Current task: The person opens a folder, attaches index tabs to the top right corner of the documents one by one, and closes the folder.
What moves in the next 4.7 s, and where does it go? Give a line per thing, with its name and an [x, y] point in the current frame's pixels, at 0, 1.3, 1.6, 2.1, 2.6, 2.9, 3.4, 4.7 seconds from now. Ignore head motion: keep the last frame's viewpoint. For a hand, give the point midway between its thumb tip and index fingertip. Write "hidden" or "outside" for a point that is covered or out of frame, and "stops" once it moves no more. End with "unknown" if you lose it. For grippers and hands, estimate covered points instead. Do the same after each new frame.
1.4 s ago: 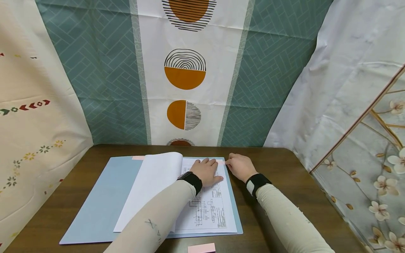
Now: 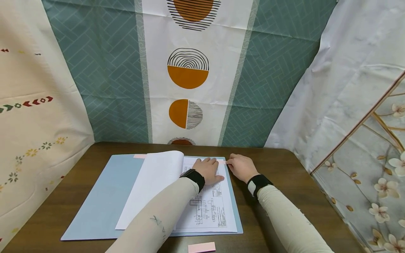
white technical drawing sheet: [206, 195] [206, 195] [206, 195] [206, 195] [206, 195] [204, 193] [204, 190] [174, 182]
left hand: [218, 171] [204, 214] [205, 219] [205, 225] [203, 225] [202, 221] [201, 212] [156, 204]
right hand: [226, 165] [230, 182] [231, 190] [230, 201] [236, 217] [237, 221] [236, 220] [233, 219]

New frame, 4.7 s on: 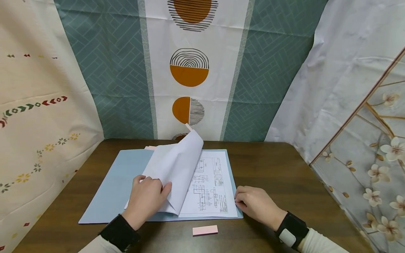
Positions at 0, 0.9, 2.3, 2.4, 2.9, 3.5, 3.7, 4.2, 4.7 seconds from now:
white technical drawing sheet: [178, 170] [170, 175] [159, 178] stops
left hand: [162, 192] [148, 179] [190, 201] [189, 201] [197, 211] [199, 235] stops

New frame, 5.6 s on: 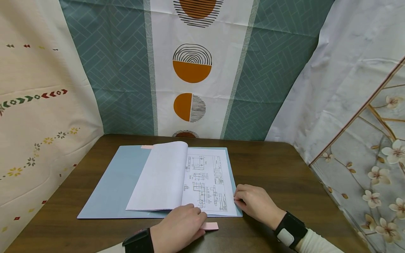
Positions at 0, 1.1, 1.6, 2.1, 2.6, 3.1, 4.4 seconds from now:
pad of pink index tabs: [209, 226] [210, 208] [209, 201] [210, 201] [210, 201] [210, 202] [213, 206]
left hand: [201, 232] [201, 210] [201, 205] [203, 205] [204, 206] stops
right hand: [234, 204] [232, 201] [222, 199] [215, 206] stops

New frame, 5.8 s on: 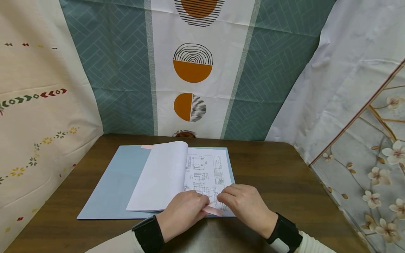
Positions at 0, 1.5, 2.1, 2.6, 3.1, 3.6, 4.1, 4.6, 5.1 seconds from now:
pad of pink index tabs: [212, 211] [210, 228] [208, 230] stops
single pink index tab: [214, 202] [223, 194] [223, 194] [223, 193] [225, 191] [225, 183] [227, 172] [227, 159] [227, 153]
left hand: [205, 214] [201, 231] [198, 233] [196, 200] [191, 189] stops
right hand: [218, 201] [227, 197] [227, 198] [229, 197] [229, 196] [229, 188] [232, 175] [231, 160] [230, 153]

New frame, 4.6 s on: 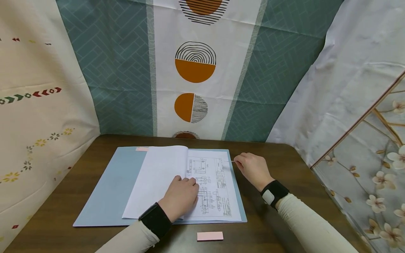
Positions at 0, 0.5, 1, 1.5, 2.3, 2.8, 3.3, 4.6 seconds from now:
left hand: [194, 194] [195, 195] [195, 194] [195, 194] [194, 194] [194, 194] [195, 194] [222, 170]
right hand: [234, 163] [233, 155] [232, 153] [231, 154] [231, 155] [231, 156] [230, 157] [230, 159]

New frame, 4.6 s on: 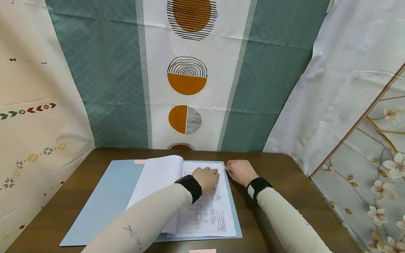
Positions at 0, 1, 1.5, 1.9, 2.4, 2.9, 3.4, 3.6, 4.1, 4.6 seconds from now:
left hand: [216, 180] [218, 174] [220, 175] [217, 174] [214, 175] [210, 186] [207, 214] [206, 224] [206, 230] [207, 229]
right hand: [225, 169] [224, 170] [224, 170] [225, 170] [225, 170] [226, 174] [230, 190] [232, 198] [232, 211] [233, 212]

